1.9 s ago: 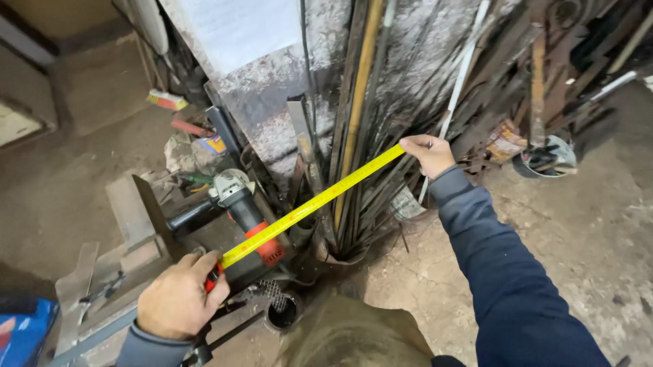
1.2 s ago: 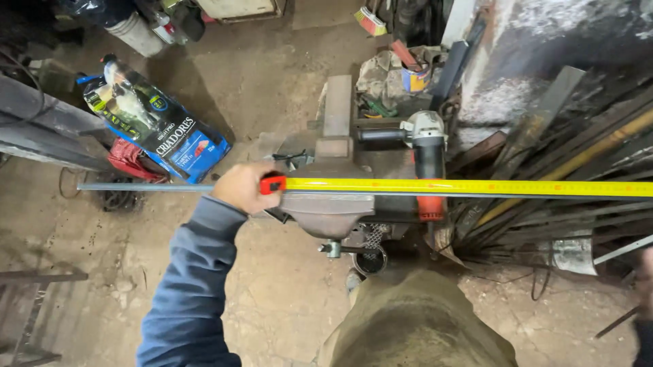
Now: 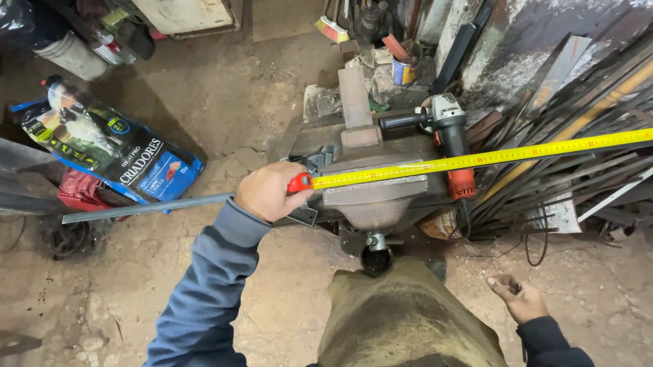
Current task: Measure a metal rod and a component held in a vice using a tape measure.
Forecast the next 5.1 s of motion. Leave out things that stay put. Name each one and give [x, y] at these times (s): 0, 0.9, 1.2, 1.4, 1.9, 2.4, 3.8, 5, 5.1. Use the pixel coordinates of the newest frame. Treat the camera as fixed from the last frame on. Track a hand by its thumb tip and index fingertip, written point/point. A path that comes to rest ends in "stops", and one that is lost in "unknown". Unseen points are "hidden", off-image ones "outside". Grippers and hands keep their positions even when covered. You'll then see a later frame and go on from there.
yellow tape measure with red case: [464, 161] [461, 162] [478, 164] [476, 164] [480, 160] [470, 161] [416, 165] [486, 157] [486, 157]
left hand: [309, 193]/[301, 178] [295, 178]/[295, 170] [301, 185]/[301, 179] [307, 188]/[306, 181] [306, 188]/[300, 181] [307, 189]/[302, 181] [287, 182]/[279, 181] [298, 193]/[306, 180] [299, 194]/[305, 179]
right hand: [493, 282]/[497, 282] [475, 282]/[476, 283] [476, 287]/[479, 285] [481, 287]/[481, 286] [478, 282]/[479, 281] [475, 280]/[476, 279] [477, 267]/[480, 267] [483, 274]/[486, 271] [483, 275]/[486, 272]

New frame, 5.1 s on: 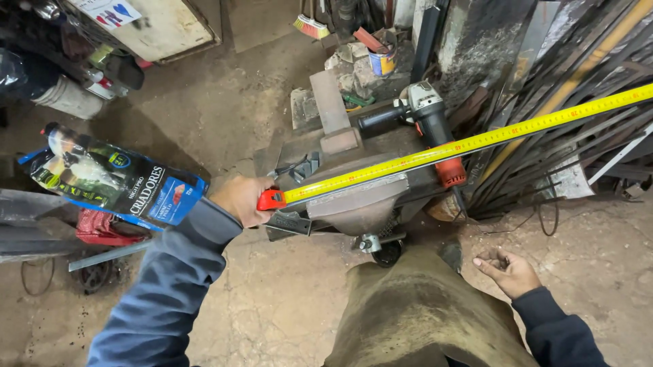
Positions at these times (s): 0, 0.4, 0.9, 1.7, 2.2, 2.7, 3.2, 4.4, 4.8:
yellow tape measure with red case: [449, 150] [449, 153] [448, 152] [447, 155] [444, 159] [442, 162] [440, 159] [401, 165] [409, 165]
left hand: [268, 213]/[274, 196] [271, 213]/[274, 195] [274, 208]/[274, 189] [275, 213]/[273, 184] [274, 216]/[272, 192] [278, 222]/[273, 189] [277, 216]/[271, 193] [247, 221]/[244, 194] [250, 218]/[246, 188]
right hand: [478, 264]/[482, 260] [479, 266]/[482, 262] [478, 269]/[482, 264] [481, 271]/[486, 267] [481, 273]/[486, 268] [481, 272]/[485, 267] [481, 272]/[484, 265] [459, 267]/[464, 265] [460, 269]/[466, 267]

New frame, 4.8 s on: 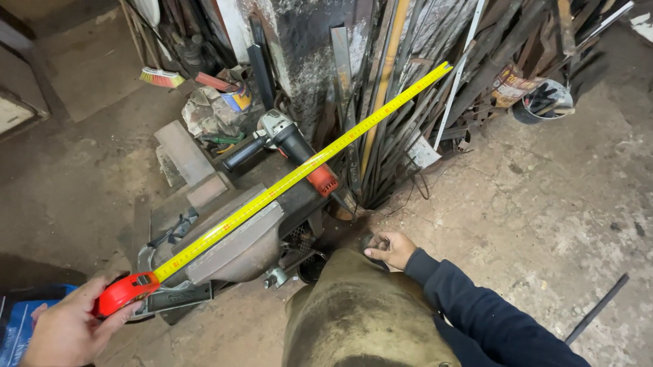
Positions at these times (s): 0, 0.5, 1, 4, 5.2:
yellow tape measure with red case: [286, 183] [311, 166] [303, 174] [344, 147] [403, 111]
left hand: [134, 309]/[116, 280] [159, 302]/[131, 266] [158, 310]/[129, 276] [196, 245]/[179, 248] [361, 144]/[351, 135]
right hand: [368, 253]/[372, 249] [381, 248]/[384, 242] [378, 248]/[379, 241] [448, 69]/[450, 75] [456, 79]/[449, 77]

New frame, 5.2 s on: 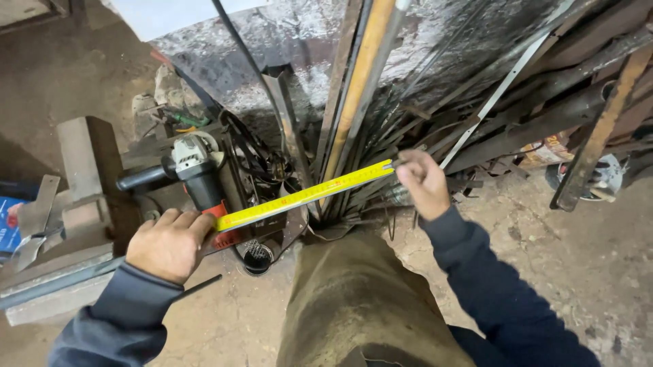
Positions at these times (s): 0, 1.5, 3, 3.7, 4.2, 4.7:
thin metal scriber: hidden [399, 240] [455, 238] [396, 257] [389, 243] [385, 240]
right hand: [400, 171]/[400, 160] [393, 267]/[396, 265] [435, 238]/[451, 222] [378, 261]/[375, 251] [369, 229]/[370, 237] [365, 222]/[368, 234]

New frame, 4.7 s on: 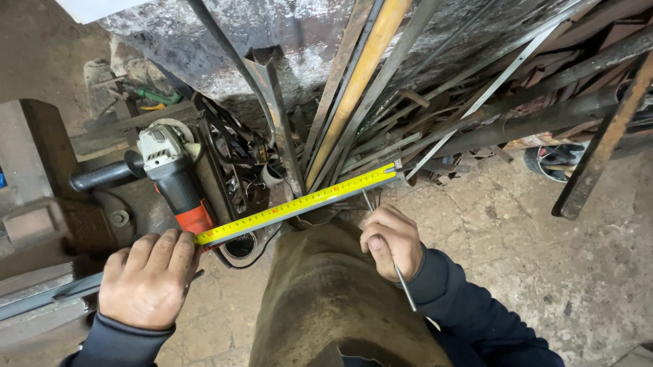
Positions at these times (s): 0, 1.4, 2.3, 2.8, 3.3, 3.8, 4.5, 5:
yellow tape measure with red case: [294, 206] [287, 200] [299, 212] [286, 215] [294, 212] [333, 198] [340, 198] [338, 196]
thin metal scriber: [391, 255] [373, 208] hidden hidden [417, 165] [420, 166] [405, 224] [438, 254]
left hand: [197, 251]/[185, 233] [193, 252]/[177, 235] [197, 262]/[183, 246] [186, 265]/[173, 252] [200, 258]/[186, 246] [270, 244]/[301, 209] [274, 243]/[300, 207] [271, 242]/[295, 206]
right hand: [371, 237]/[370, 244] [367, 222]/[365, 248] [348, 258]/[353, 256] [382, 237]/[376, 241] [389, 175]/[389, 165] [389, 178]/[388, 170] [412, 214]/[397, 223] [425, 254]/[423, 258]

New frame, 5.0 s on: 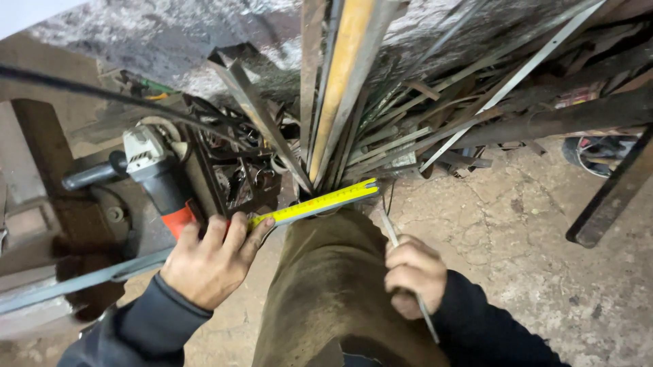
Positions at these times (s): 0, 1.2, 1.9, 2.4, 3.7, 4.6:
thin metal scriber: [409, 275] [370, 279] [365, 276] [367, 272] [378, 269] [379, 275]
right hand: [393, 276]/[395, 277] [350, 277]/[358, 281] [344, 269]/[352, 276] [347, 261]/[352, 271] [364, 266]/[372, 275] [357, 264]/[369, 276]

